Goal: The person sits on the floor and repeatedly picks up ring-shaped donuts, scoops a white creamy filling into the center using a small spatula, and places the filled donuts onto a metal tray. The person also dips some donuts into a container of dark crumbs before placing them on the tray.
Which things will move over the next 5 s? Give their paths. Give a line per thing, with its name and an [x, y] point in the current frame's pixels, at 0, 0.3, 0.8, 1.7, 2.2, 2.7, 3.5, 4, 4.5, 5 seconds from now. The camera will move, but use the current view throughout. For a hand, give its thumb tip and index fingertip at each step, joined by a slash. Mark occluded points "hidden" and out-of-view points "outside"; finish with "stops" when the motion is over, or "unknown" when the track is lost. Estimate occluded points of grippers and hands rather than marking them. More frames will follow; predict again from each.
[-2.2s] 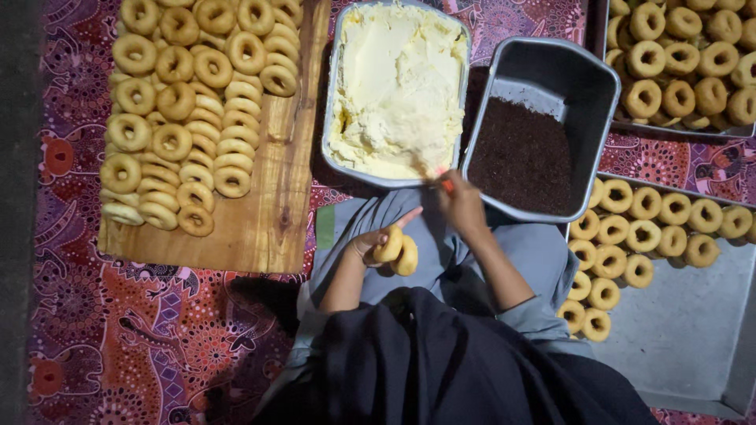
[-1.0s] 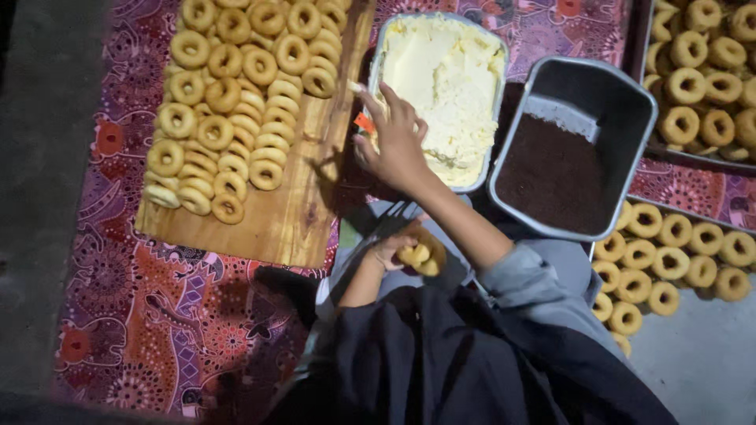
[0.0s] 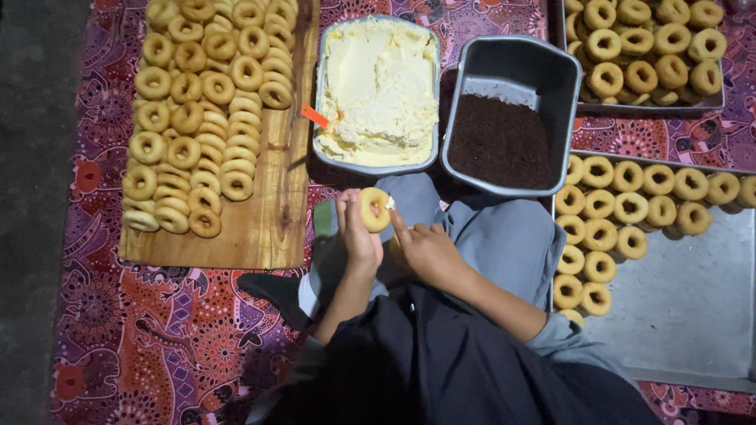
ring donut: [374, 209] [369, 207] [372, 206] [384, 195] [389, 206] [387, 208] [370, 217] [362, 213] [348, 185] [361, 186]
ring donut: [407, 231] [409, 246] [409, 264] [427, 232] [415, 203] [427, 185] [383, 207] [369, 183] [344, 151] [377, 147]
left hand: [351, 197]/[355, 194] [340, 194]/[355, 194] [341, 192]/[359, 194] [360, 203]/[375, 192] [374, 211]/[390, 191] [364, 212]/[387, 194] [356, 210]/[379, 193] [344, 212]/[360, 195] [337, 187]/[351, 176] [346, 190]/[360, 177]
right hand: [401, 252]/[396, 208] [412, 265]/[401, 210] [409, 283]/[393, 216] [437, 245]/[435, 211] [410, 230]/[421, 214] [418, 211]/[428, 197] [400, 231]/[391, 214] [385, 212]/[378, 197] [367, 169]/[362, 159] [391, 181]/[379, 168]

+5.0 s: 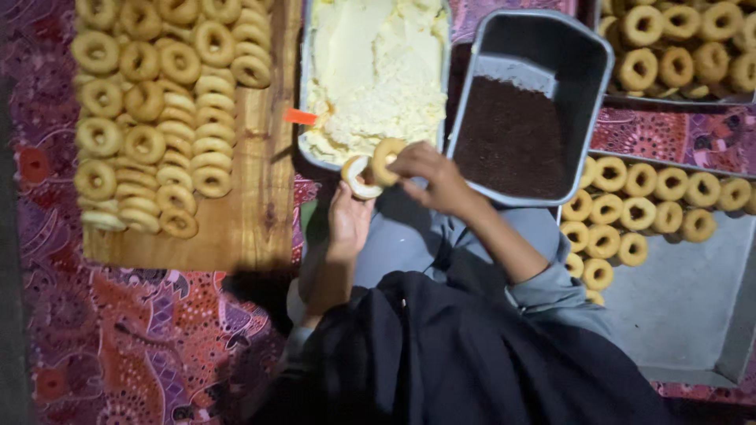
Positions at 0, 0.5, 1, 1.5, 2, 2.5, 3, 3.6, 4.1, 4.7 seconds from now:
ring donut: [361, 177] [471, 153] [512, 134] [603, 200] hidden hidden hidden hidden hidden hidden
ring donut: [390, 162] [524, 152] [547, 137] [607, 189] [644, 259] [655, 247] stops
ring donut: [211, 182] [211, 182] [211, 182] [211, 182] [211, 182] [209, 177] [361, 226] [343, 174] [341, 176] [348, 177]
ring donut: [213, 163] [213, 163] [213, 163] [213, 163] [213, 163] [211, 162] [371, 194] [338, 144] [340, 153] [352, 160]
left hand: [344, 182]/[360, 164] [463, 156]/[467, 151] [499, 129]/[510, 131] [504, 180]/[505, 175] [399, 237]/[399, 218] [225, 165]/[206, 177] [340, 210]/[346, 207] [321, 167]/[343, 156] [321, 165]/[344, 152] [333, 169]/[353, 154]
right hand: [399, 186]/[387, 172] [517, 163]/[523, 153] [557, 153]/[561, 140] [623, 200]/[613, 188] [654, 252]/[652, 265] [590, 166]/[614, 157] [370, 196]/[371, 176] [361, 166]/[354, 151] [360, 162]/[356, 145] [370, 176]/[362, 155]

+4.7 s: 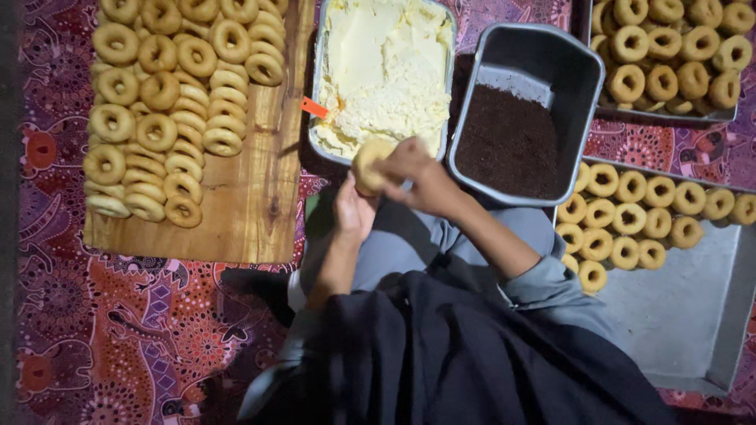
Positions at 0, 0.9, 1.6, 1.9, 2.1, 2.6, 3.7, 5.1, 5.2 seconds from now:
ring donut: [366, 179] [501, 154] [529, 161] [652, 270] hidden hidden hidden hidden hidden
ring donut: [376, 162] [525, 162] [539, 155] [661, 264] [646, 302] [615, 279] stops
ring donut: [222, 142] [222, 142] [222, 142] [222, 142] [222, 142] [221, 145] [370, 184] [352, 172] [359, 167]
ring donut: [224, 125] [224, 125] [224, 125] [224, 125] [224, 125] [224, 128] [413, 178] [354, 147] [391, 105]
left hand: [348, 172]/[367, 157] [488, 169]/[482, 161] [504, 154]/[510, 149] [457, 178]/[457, 155] [354, 196]/[342, 185] [252, 134]/[211, 129] [364, 181]/[363, 186] [332, 168]/[350, 154] [336, 167]/[353, 153]
right hand: [388, 178]/[381, 157] [528, 161]/[527, 159] [552, 162]/[552, 151] [651, 272]/[662, 269] [658, 298]/[659, 295] [634, 263]/[664, 267] [414, 196]/[423, 176] [371, 166]/[369, 154] [381, 145]/[381, 129]

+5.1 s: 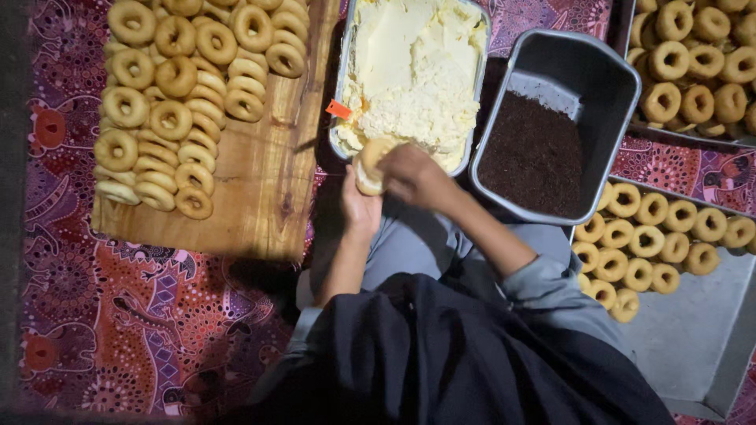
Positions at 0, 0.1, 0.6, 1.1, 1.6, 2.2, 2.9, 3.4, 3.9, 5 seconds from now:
ring donut: [369, 177] [378, 174] [467, 179] [579, 133] [584, 177] hidden hidden hidden hidden hidden
ring donut: [379, 157] [423, 117] [476, 175] [563, 170] [564, 166] [621, 351] [603, 338] stops
ring donut: [243, 106] [243, 106] [243, 106] [243, 106] [243, 106] [243, 106] [236, 92] [348, 205] [357, 184] [432, 180]
ring donut: [246, 89] [246, 89] [246, 89] [246, 89] [246, 89] [246, 89] [239, 73] [369, 198] [402, 120] [466, 173]
left hand: [347, 169]/[366, 157] [352, 170]/[369, 156] [421, 173]/[435, 161] [523, 137]/[522, 127] [523, 156]/[539, 151] [378, 210]/[379, 202] [257, 95]/[222, 85] [351, 204]/[329, 201] [334, 173]/[351, 167] [420, 178]/[429, 164]
right hand: [391, 175]/[391, 162] [404, 154]/[405, 138] [468, 198]/[469, 182] [563, 179]/[561, 168] [565, 171]/[592, 156] [626, 341]/[629, 344] [625, 286]/[665, 284] [385, 203]/[383, 189] [393, 153]/[393, 144] [460, 190]/[464, 176]

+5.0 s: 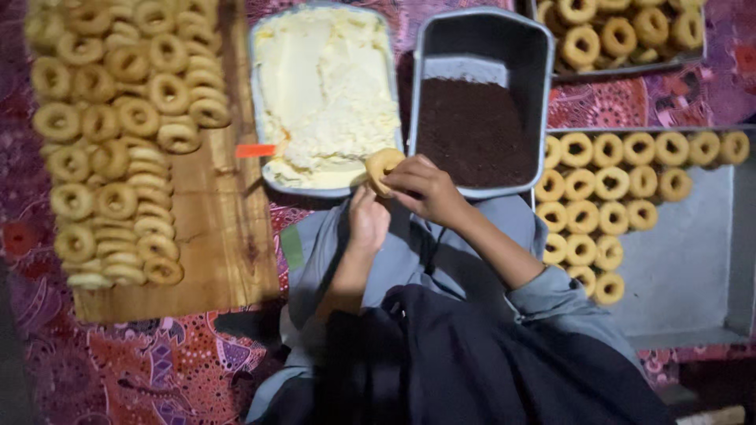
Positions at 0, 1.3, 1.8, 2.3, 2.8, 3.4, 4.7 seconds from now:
ring donut: [377, 183] [591, 245] hidden hidden hidden hidden hidden
ring donut: [386, 169] [605, 239] [583, 312] stops
ring donut: [163, 270] [163, 270] [163, 270] [156, 246] [361, 261] [322, 225] [351, 190]
ring donut: [157, 249] [157, 249] [157, 249] [153, 226] [350, 241] [325, 218] [374, 147]
left hand: [368, 184]/[376, 169] [425, 165]/[421, 147] [279, 247]/[269, 241] [182, 238]/[148, 246] [333, 232]/[348, 224] [303, 212]/[319, 209] [326, 193]/[342, 175]
right hand: [402, 185]/[400, 170] [599, 248]/[599, 237] [578, 303]/[570, 295] [570, 215]/[591, 203] [354, 223]/[349, 208] [345, 228]/[346, 213] [376, 179]/[370, 164]

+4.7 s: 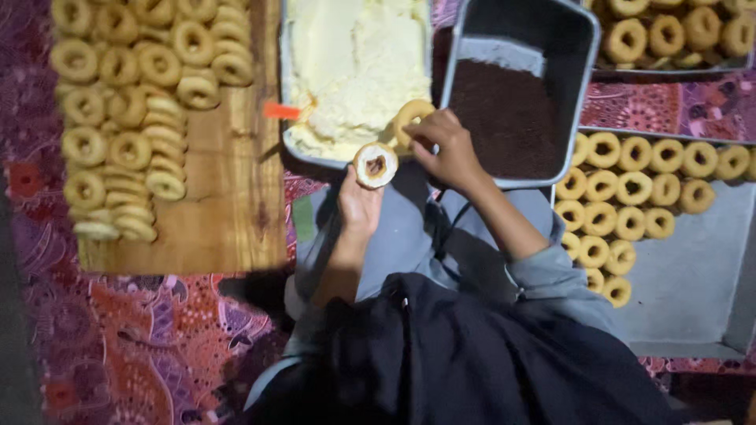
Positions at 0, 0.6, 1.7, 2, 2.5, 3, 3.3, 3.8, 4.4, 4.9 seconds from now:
ring donut: [376, 165] [497, 127] hidden hidden hidden hidden hidden hidden hidden hidden
ring donut: [415, 123] [552, 132] [642, 329] [620, 329] [613, 314] stops
ring donut: [165, 184] [165, 184] [165, 184] [165, 184] [169, 188] [161, 170] [231, 184] [334, 177] [319, 159] [320, 164]
ring donut: [167, 166] [167, 166] [167, 166] [167, 166] [167, 166] [160, 153] [234, 176] [344, 185] [304, 128] [309, 145]
left hand: [349, 165]/[367, 149] [481, 141]/[481, 133] [356, 185]/[356, 179] [271, 198]/[259, 204] [189, 180]/[158, 185] [198, 145]/[158, 140] [232, 189]/[231, 177] [332, 175]/[338, 167] [303, 157]/[324, 142] [311, 161]/[327, 143]
right hand: [405, 157]/[402, 140] [545, 140]/[540, 127] [635, 314]/[630, 311] [615, 308]/[617, 307] [610, 215]/[632, 202] [479, 172]/[478, 159] [433, 195]/[429, 184] [360, 196]/[363, 172] [336, 149]/[328, 136] [343, 157]/[336, 146]

